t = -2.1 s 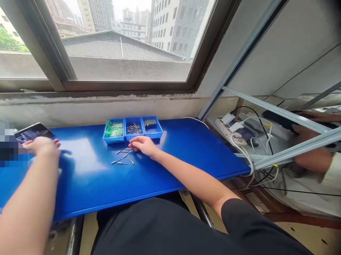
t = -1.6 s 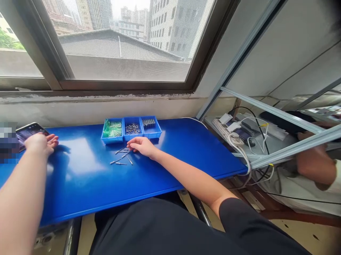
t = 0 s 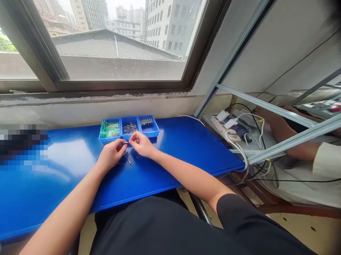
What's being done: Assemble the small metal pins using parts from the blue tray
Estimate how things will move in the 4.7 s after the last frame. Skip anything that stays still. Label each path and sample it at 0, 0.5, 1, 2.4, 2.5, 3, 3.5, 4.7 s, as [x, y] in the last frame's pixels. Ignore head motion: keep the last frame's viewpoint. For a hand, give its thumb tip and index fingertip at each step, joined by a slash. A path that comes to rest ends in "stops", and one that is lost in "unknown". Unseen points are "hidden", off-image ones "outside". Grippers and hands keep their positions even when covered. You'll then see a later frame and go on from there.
right hand: [130, 142]/[130, 142] [127, 143]/[127, 140] [128, 142]/[126, 136] [128, 141]/[127, 139] stops

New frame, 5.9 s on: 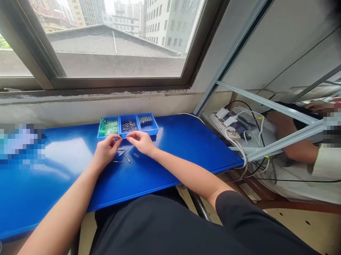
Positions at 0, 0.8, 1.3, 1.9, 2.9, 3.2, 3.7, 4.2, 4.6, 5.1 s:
right hand: [127, 138]/[127, 137] [127, 139]/[126, 138] [127, 138]/[127, 138] [127, 140]/[126, 139] [125, 142]/[123, 142] [124, 143]/[123, 143] [126, 140]/[126, 139] [125, 141]/[126, 141] [124, 138]/[126, 145] [125, 136]/[129, 147]

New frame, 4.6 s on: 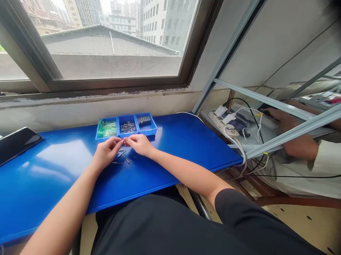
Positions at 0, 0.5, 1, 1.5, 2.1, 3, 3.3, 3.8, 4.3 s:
right hand: [122, 139]/[124, 145] [123, 137]/[127, 147] [123, 138]/[127, 145] [124, 139]/[126, 144] [123, 141]/[123, 141] [123, 142]/[123, 141] [124, 140]/[124, 140] [126, 137]/[127, 136] [127, 138]/[123, 134]

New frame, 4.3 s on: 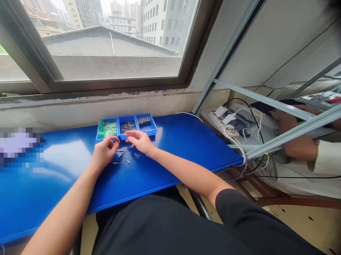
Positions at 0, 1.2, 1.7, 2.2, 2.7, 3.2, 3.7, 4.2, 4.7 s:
small metal pin: [120, 151] [122, 151] [123, 141] stops
right hand: [127, 139]/[124, 135] [126, 154]/[124, 156] [126, 143]/[122, 143] [125, 139]/[128, 138] [124, 140]/[126, 140] stops

